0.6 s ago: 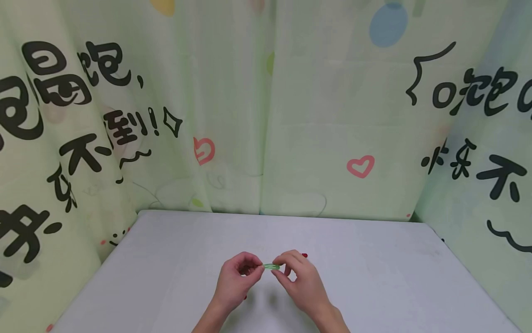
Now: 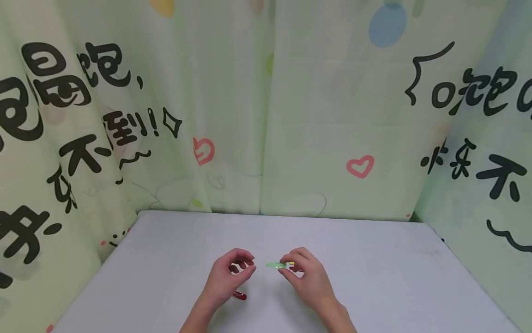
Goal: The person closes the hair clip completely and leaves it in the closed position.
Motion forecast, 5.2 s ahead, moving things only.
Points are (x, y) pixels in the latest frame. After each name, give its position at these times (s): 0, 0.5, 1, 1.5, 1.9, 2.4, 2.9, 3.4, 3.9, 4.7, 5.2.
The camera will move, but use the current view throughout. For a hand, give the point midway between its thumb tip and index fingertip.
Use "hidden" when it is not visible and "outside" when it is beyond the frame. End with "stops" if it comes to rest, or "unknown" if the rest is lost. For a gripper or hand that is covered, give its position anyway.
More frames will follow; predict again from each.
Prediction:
green hair clip: (277, 265) (287, 264) (293, 266) (297, 272) stops
red hair clip: hidden (237, 280) (237, 280) (237, 280) (237, 280) (237, 279) (236, 275) (243, 270) (251, 270) (267, 273) (270, 271)
left hand: (262, 261) (246, 259) (241, 266) (239, 273) (240, 275) (239, 277) (239, 274) (244, 269) (252, 269) (269, 270) (272, 268)
right hand: (287, 265) (298, 264) (303, 265) (306, 271) (307, 273) (307, 272) (307, 267) (304, 267) (294, 268) (281, 271) (283, 270)

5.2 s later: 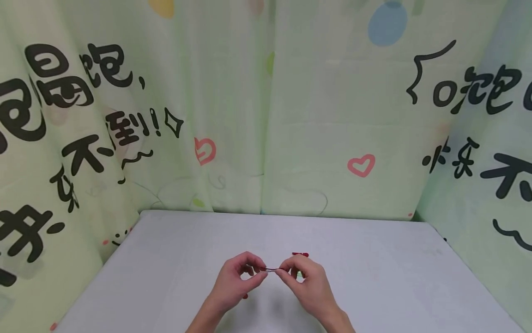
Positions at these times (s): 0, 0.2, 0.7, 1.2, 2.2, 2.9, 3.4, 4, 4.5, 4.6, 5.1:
red hair clip: (271, 270) (272, 270) (272, 268) (274, 267) (286, 254) (299, 244) (304, 240) (297, 243) (286, 249) (285, 252) (283, 255)
left hand: (273, 268) (273, 267) (274, 265) (274, 264) (255, 264) (246, 275) (242, 284) stops
right hand: (284, 269) (285, 269) (286, 267) (282, 265) (298, 256) (310, 244) (312, 240) (307, 244) (296, 249) (295, 251) (294, 256)

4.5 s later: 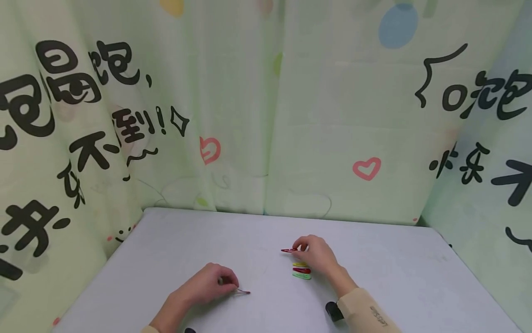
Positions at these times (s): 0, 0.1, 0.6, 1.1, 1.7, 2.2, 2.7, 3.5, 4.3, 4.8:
red hair clip: (242, 291) (243, 291) (243, 291) (245, 285) (254, 272) (260, 266) (266, 268) (267, 262) (270, 261) (280, 255)
left hand: (245, 287) (245, 286) (245, 285) (247, 281) (254, 269) (261, 263) (267, 265) (269, 260) (271, 261) (262, 263)
right hand: (299, 251) (298, 252) (297, 257) (298, 253) (295, 250) (282, 263) (280, 266) (282, 262) (282, 260) (290, 257)

